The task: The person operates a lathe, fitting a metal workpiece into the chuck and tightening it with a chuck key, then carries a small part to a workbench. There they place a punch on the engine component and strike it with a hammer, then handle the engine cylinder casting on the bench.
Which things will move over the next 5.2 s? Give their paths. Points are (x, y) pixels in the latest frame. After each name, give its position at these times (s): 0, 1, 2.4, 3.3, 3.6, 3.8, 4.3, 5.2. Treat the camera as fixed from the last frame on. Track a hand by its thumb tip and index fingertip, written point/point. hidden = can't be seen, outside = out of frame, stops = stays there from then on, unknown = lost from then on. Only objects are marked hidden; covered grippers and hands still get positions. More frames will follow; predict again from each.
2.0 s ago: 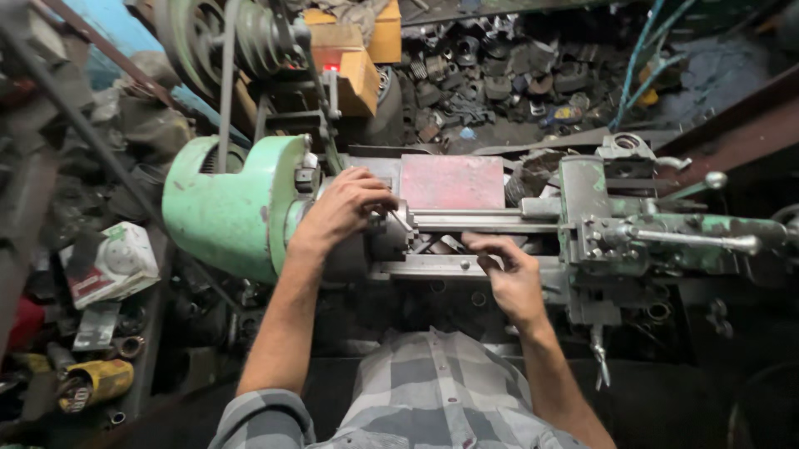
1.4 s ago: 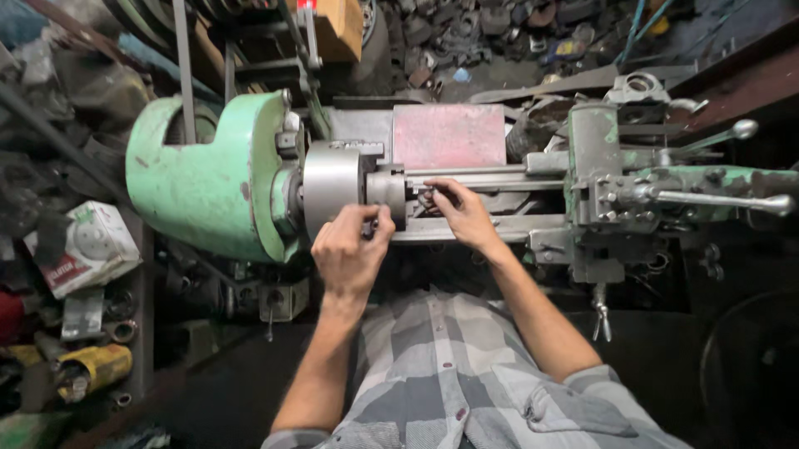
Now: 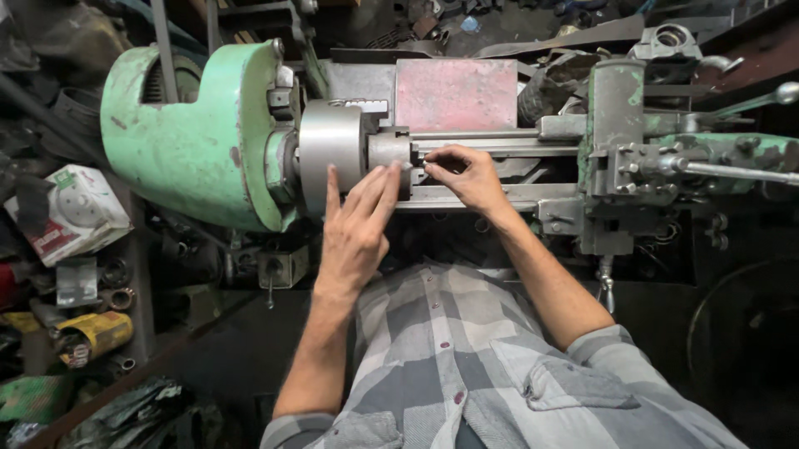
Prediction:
T-handle chuck key: hidden hidden (372, 180) (350, 208) (362, 210) (343, 211) hidden hidden
small metal workpiece: (421, 157) (411, 153) (408, 158) hidden hidden hidden hidden (397, 164)
round steel lathe chuck: (348, 157) (348, 157) (348, 157) (321, 165) (318, 166) (316, 162) (310, 152) (317, 165)
left hand: (367, 214)/(396, 166) (365, 193)/(385, 145) (344, 214)/(360, 180) (304, 231)/(342, 197) (316, 225)/(341, 197) (310, 224)/(335, 194) (297, 211)/(325, 181) (311, 269)/(332, 250)
right hand: (428, 169)/(427, 159) (420, 164)/(418, 156) (416, 169)/(416, 161) (371, 223)/(360, 201) (396, 213)/(390, 194) (360, 234)/(354, 196) (338, 206)/(337, 152) (358, 253)/(339, 211)

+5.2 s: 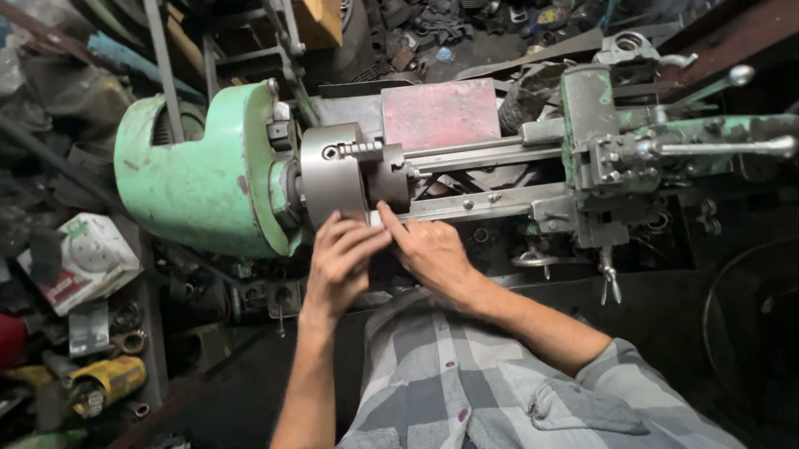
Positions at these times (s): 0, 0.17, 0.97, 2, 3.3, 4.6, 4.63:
T-handle chuck key: hidden (384, 234) (419, 260) (466, 171) (446, 145) (449, 175) (443, 176)
left hand: (363, 257)/(384, 235) (329, 266)/(332, 255) (309, 258)/(282, 246) (331, 158)/(300, 132) (304, 287)/(253, 279) (314, 219)/(308, 206) (316, 217)/(310, 204)
right hand: (401, 242)/(384, 204) (402, 253)/(378, 235) (431, 266)/(418, 254) (475, 183)/(476, 169) (446, 158)/(450, 142) (460, 193)/(451, 174) (455, 196)/(446, 177)

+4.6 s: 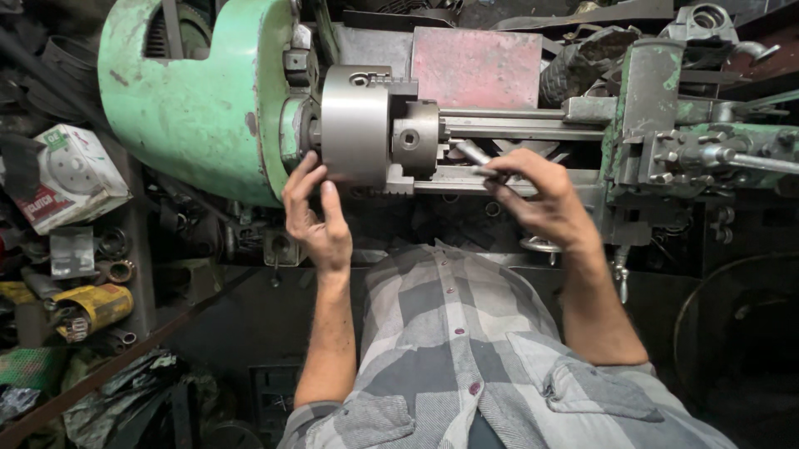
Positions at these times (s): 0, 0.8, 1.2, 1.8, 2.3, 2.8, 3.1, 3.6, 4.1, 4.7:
T-handle chuck key: (478, 158) (420, 169) (432, 201) (420, 226) (427, 242) (433, 280) (401, 290) (334, 276) stops
round steel lathe chuck: (371, 131) (371, 141) (379, 144) (377, 146) (380, 151) (360, 171) stops
left hand: (327, 183)/(322, 168) (402, 193)/(400, 171) (405, 204)/(413, 193) (396, 232)/(409, 226) (397, 240)/(412, 232) (431, 291)/(434, 270) (389, 289)/(392, 279) (377, 259)/(380, 249) (351, 256)/(355, 251) (337, 263)/(334, 257)
right hand: (487, 184)/(483, 161) (473, 145)/(442, 138) (484, 206)/(460, 183) (469, 139)/(485, 99) (483, 162)/(493, 165) (439, 291)/(445, 278) (462, 279)/(473, 263) (423, 271)/(424, 271) (387, 256)/(408, 221) (438, 251)/(430, 243)

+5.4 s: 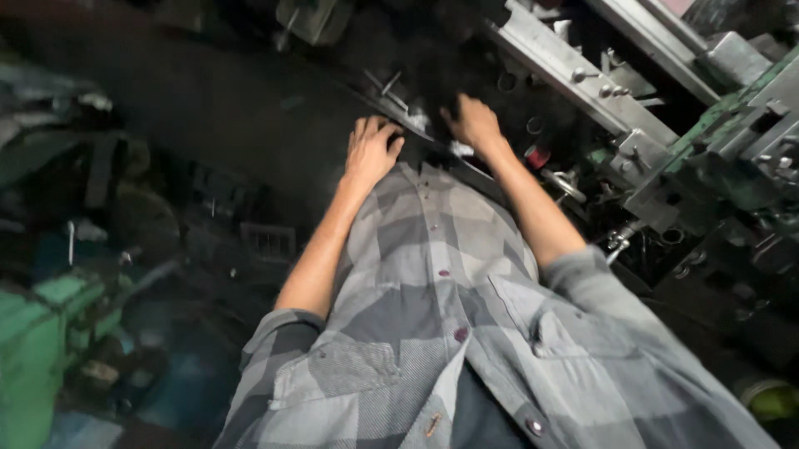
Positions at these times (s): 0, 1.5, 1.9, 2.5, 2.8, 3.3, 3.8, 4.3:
grey strip of emery cloth: hidden hidden hidden (465, 164) (542, 172) (511, 124) (493, 151) (515, 151)
left hand: (415, 131)/(411, 118) (377, 175)/(373, 165) (366, 145)/(364, 131) (340, 47)/outside (348, 38)/outside (338, 51)/(302, 3) (471, 162)/(475, 134) (496, 170)/(496, 155)

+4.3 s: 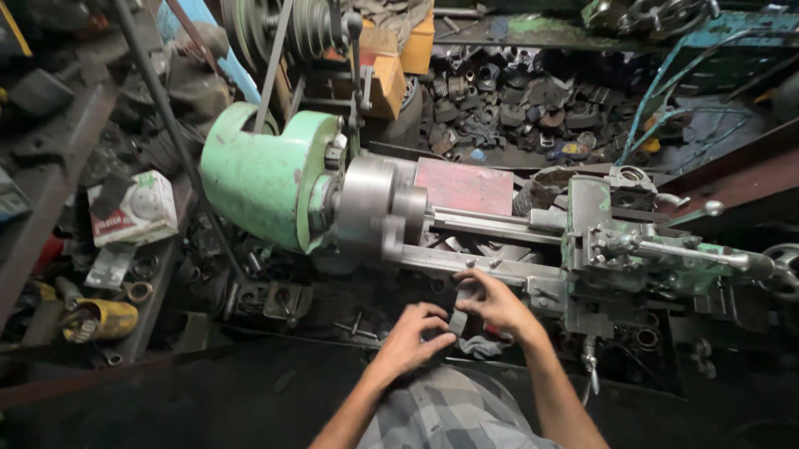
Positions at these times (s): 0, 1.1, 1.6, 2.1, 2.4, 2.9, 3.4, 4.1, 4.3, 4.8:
grey strip of emery cloth: (458, 317) (427, 318) (450, 265) (442, 237) (438, 237) (443, 236) stops
left hand: (451, 337)/(445, 326) (421, 317)/(423, 313) (354, 300)/(354, 288) (285, 276)/(271, 269) (287, 278)/(272, 270) (291, 278)/(266, 271) (290, 278)/(263, 270) (291, 281)/(258, 277) (287, 281)/(255, 276) (293, 285)/(264, 278)
right hand: (458, 304)/(455, 280) (427, 316)/(425, 301) (457, 256)/(457, 244) (443, 226)/(441, 216) (443, 226)/(443, 216) (445, 226)/(445, 219) (445, 225)/(443, 216) (451, 227)/(448, 216) stops

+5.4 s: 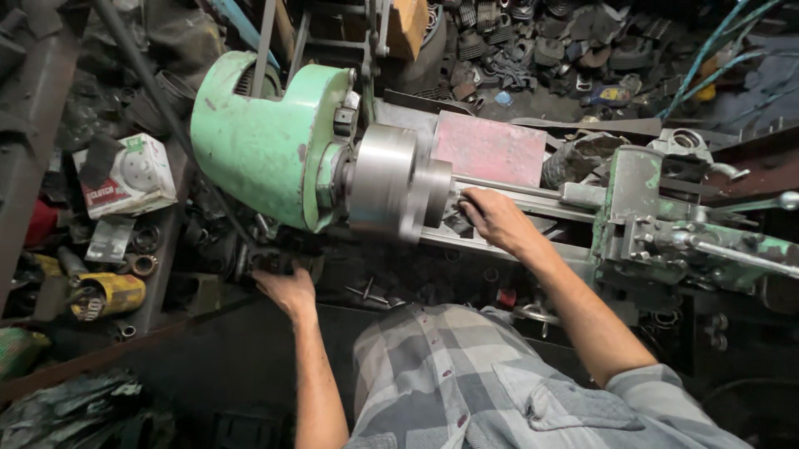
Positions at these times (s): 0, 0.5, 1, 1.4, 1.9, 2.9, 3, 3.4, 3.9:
grey strip of emery cloth: (457, 217) (462, 220) (498, 233) (467, 231) (455, 224) (459, 221) (458, 223) (461, 224) (473, 222)
left hand: (293, 253)/(250, 252) (296, 252)/(256, 250) (295, 256)/(260, 253) (300, 256)/(267, 251) (293, 254)/(262, 249) (295, 247)/(268, 242) stops
right hand: (464, 207)/(465, 194) (467, 209)/(467, 198) (502, 217)/(496, 206) (472, 210)/(472, 200) (460, 208)/(460, 197) (462, 209)/(462, 196) (462, 209)/(461, 195) (466, 210)/(463, 196) (476, 212)/(476, 201)

